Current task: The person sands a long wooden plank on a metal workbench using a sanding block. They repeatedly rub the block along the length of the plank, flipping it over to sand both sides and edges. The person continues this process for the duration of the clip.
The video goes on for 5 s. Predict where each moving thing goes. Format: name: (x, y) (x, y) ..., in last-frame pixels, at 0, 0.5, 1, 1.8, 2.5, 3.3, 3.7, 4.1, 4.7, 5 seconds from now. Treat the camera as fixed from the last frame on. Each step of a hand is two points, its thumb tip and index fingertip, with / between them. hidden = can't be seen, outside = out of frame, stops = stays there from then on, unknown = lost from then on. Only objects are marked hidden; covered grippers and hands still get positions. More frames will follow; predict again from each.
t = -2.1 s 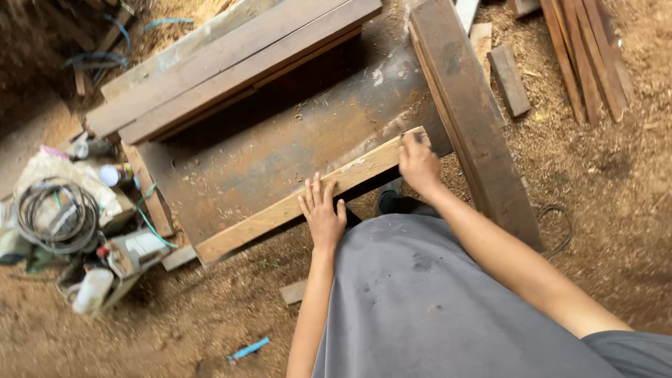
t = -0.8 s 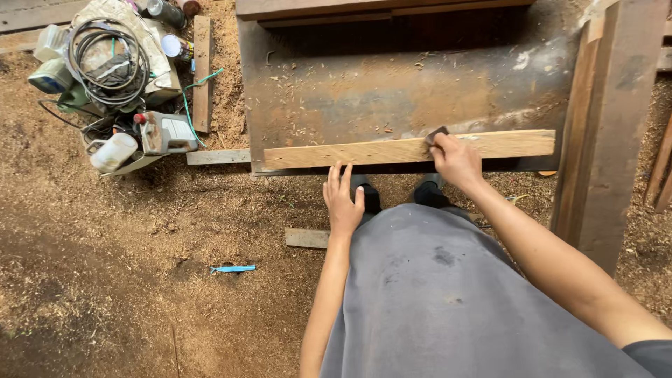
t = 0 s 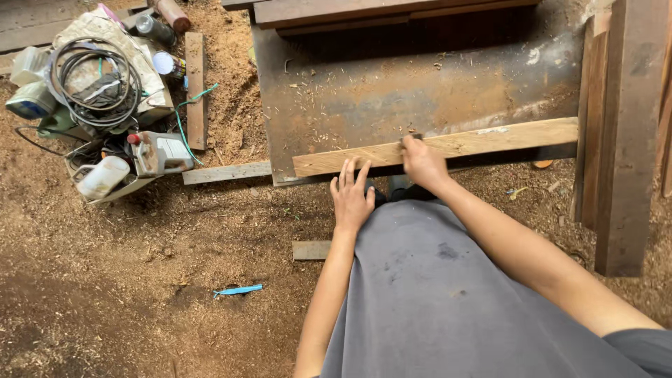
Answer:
long light wooden plank: (438, 147) (435, 139) (432, 139) (419, 140) (426, 144) (421, 146) (440, 151) (449, 145) stops
small dark sanding block: (414, 139) (401, 131) (379, 130) (361, 139) (311, 154) (377, 148) (397, 150) (413, 148) stops
left hand: (371, 189)/(367, 161) (363, 192)/(353, 161) (314, 181)/(303, 150) (299, 184)/(289, 151) (299, 189)/(297, 153) (301, 188)/(299, 151) (342, 191)/(360, 159) (375, 187)/(389, 149) (383, 188)/(387, 145) (384, 191)/(387, 146)
right hand: (405, 152)/(407, 147) (396, 144)/(398, 139) (372, 139)/(375, 137) (343, 145)/(346, 146) (307, 169)/(303, 160) (364, 152)/(366, 153) (386, 153)/(391, 152) (400, 153)/(404, 146) (400, 151)/(402, 146) (400, 145)/(404, 142)

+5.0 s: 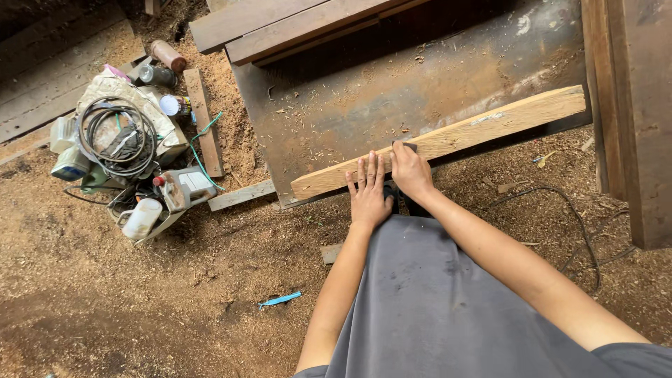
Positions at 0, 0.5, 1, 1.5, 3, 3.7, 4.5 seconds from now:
left hand: (388, 200)/(380, 157) (391, 204)/(380, 158) (395, 206)/(381, 159) (399, 209)/(384, 158) (399, 201)/(384, 152) (394, 196)/(386, 151) (399, 203)/(385, 150)

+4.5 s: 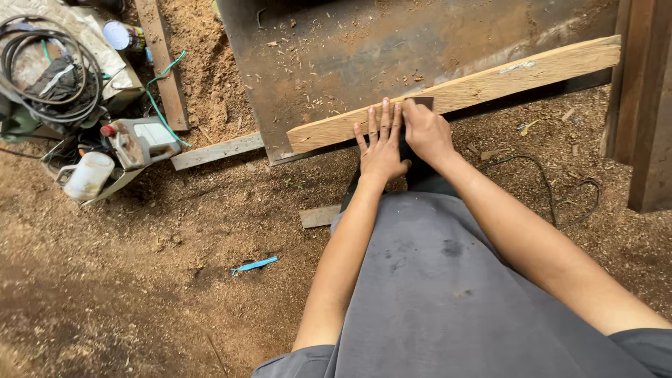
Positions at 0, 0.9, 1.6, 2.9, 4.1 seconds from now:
long light wooden plank: (455, 94) (454, 93) (450, 93) (464, 92) (474, 91)
small dark sanding block: (420, 104) (418, 98) (419, 99) (475, 88) (561, 56)
left hand: (407, 166)/(396, 105) (408, 168)/(397, 106) (400, 163)/(395, 108) (402, 146)/(400, 97) (484, 120)/(481, 70)
right hand: (406, 112)/(409, 108) (417, 109)/(421, 105) (412, 105)/(414, 102) (457, 92)/(456, 87) (539, 66)/(536, 67)

